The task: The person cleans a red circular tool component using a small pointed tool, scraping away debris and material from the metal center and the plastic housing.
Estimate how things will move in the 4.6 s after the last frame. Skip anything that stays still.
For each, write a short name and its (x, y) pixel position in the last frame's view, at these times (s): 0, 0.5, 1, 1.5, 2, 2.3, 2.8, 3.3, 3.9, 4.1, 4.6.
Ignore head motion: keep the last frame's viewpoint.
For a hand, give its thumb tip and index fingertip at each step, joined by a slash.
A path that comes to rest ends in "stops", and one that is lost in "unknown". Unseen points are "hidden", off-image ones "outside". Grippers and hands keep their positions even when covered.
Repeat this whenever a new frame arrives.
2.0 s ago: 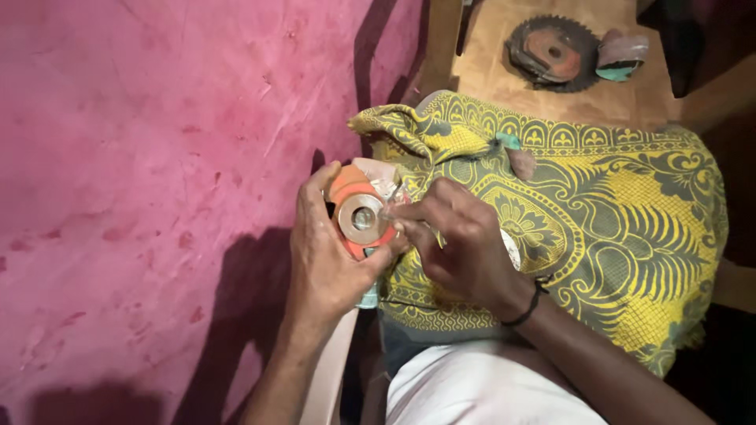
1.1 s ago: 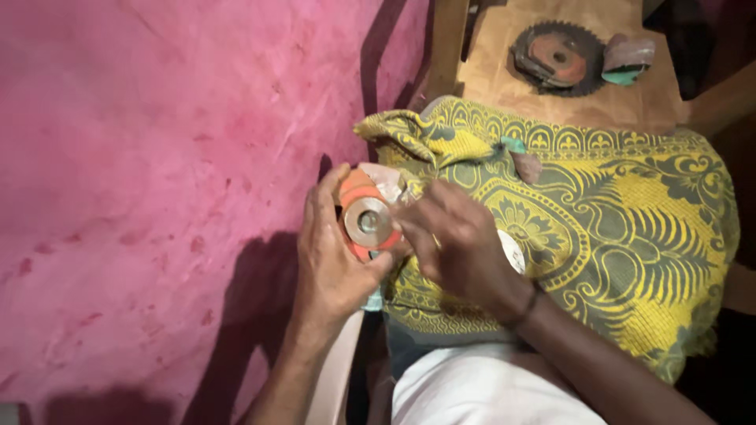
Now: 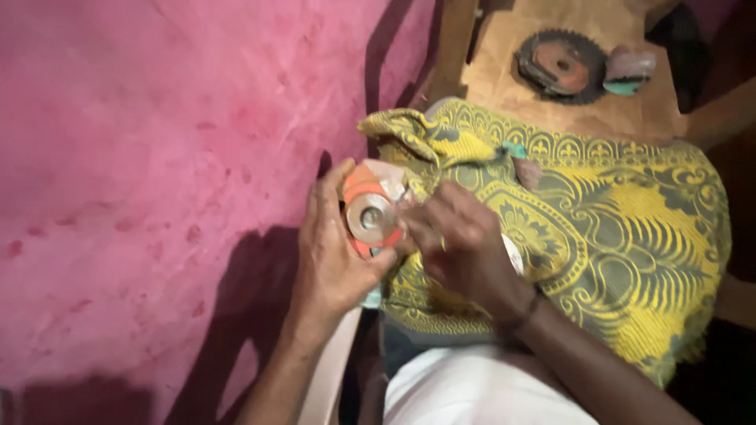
small pointed scraping piece: (393, 216) (392, 211) (391, 221) (384, 209) (387, 228) (386, 234) (375, 200) (387, 235) (380, 211) (382, 209) (391, 215)
right hand: (418, 234)/(400, 211) (405, 221)/(401, 209) (417, 236)/(397, 216) (406, 229)/(390, 211) (413, 234)/(394, 213) (414, 239)/(390, 214) (398, 220)/(392, 210) (410, 235)/(388, 205) (395, 223)/(389, 208) (402, 225)/(395, 210) (399, 218)/(394, 206)

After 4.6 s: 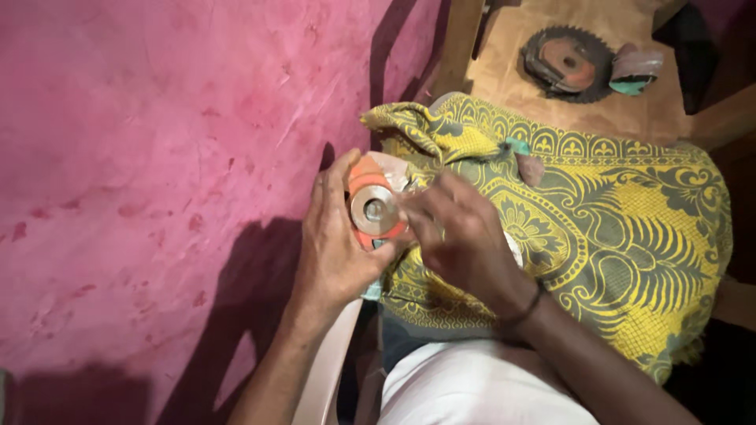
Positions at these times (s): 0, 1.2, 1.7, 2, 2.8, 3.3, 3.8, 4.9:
red circular cutter with metal hub: (374, 209) (363, 211) (351, 215) (355, 214) (355, 217) (356, 209) stops
small pointed scraping piece: (397, 207) (462, 173) (380, 210) (370, 213) (348, 195) (369, 196) (361, 195) (377, 192)
left hand: (400, 231)/(352, 146) (397, 238)/(335, 155) (393, 234)/(321, 159) (389, 243)/(327, 158) (387, 241)/(339, 155) (393, 235)/(337, 144) (390, 239)/(347, 147) (390, 239)/(346, 151)
right hand: (405, 211)/(401, 198) (473, 183)/(474, 173) (393, 224)/(390, 207) (370, 212)/(366, 203) (371, 211)/(364, 200) (378, 199)/(369, 184) (377, 207)/(370, 192) (387, 201)/(378, 186)

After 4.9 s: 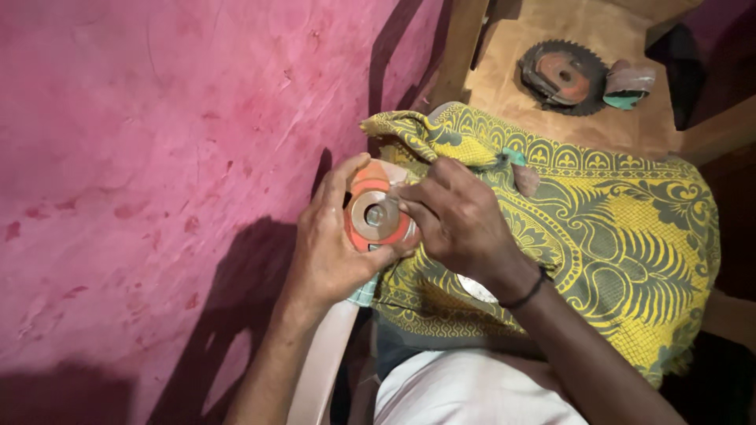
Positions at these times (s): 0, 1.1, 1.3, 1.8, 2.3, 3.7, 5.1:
red circular cutter with metal hub: (374, 216) (380, 215) (380, 214) (381, 220) (374, 216) (359, 216) (375, 223)
small pointed scraping piece: (393, 198) (381, 198) (381, 198) (373, 199) (411, 207) (415, 205) (397, 217)
left hand: (404, 245)/(363, 158) (409, 243)/(368, 153) (407, 241)/(367, 153) (415, 242)/(372, 153) (412, 238)/(350, 158) (389, 226)/(324, 168) (410, 272)/(358, 172)
right hand: (402, 207)/(395, 192) (397, 207)/(389, 192) (396, 209)/(386, 193) (393, 214)/(377, 195) (422, 210)/(417, 198) (431, 209)/(421, 212) (410, 225)/(411, 212)

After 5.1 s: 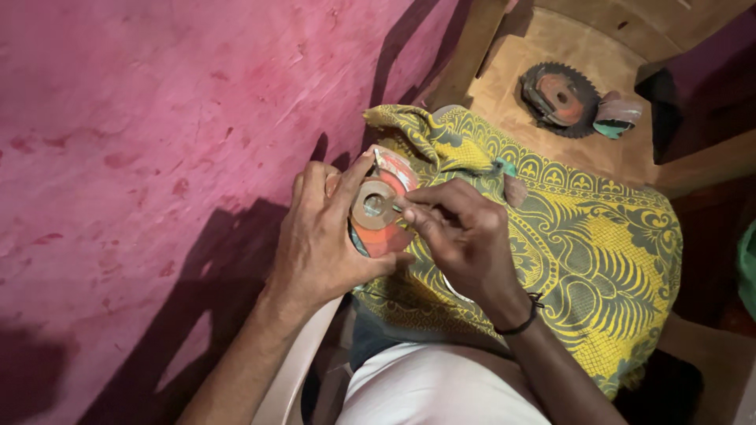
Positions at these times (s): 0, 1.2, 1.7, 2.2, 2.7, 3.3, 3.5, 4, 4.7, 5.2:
small pointed scraping piece: (398, 205) (394, 193) (400, 222) (389, 191) (405, 219) (393, 191) (395, 196) (389, 186) (393, 189) (409, 206)
left hand: (404, 262)/(368, 154) (390, 251)/(381, 178) (405, 241)/(385, 167) (402, 251)/(379, 172) (405, 250)/(385, 170) (403, 253)/(386, 171) (401, 251)/(384, 172) (400, 249)/(384, 170) (401, 256)/(383, 172) (407, 254)/(380, 173)

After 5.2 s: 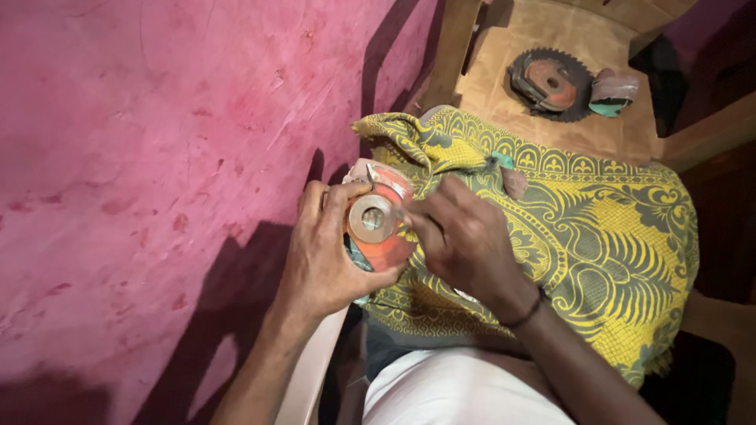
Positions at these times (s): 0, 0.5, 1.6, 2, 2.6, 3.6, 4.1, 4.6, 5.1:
small pointed scraping piece: (396, 211) (394, 221) (399, 216) (397, 210) (376, 196) (392, 223) (390, 209) (391, 211) (378, 200)

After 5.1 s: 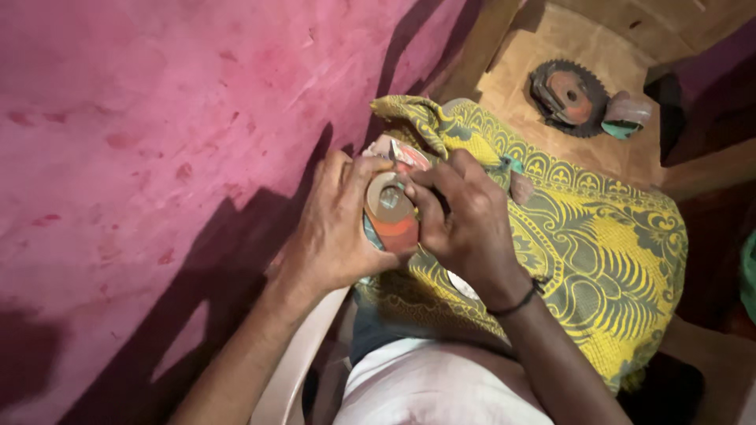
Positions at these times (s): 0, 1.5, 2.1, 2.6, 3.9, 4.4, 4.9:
small pointed scraping piece: (400, 184) (393, 219) (377, 213) (389, 226) (374, 214) (390, 218) (395, 228)
right hand: (418, 201)/(415, 191) (402, 219)/(394, 209) (386, 221)/(385, 208) (396, 226)/(390, 214) (395, 240)/(388, 220) (400, 234)/(396, 216) (398, 231)/(393, 214)

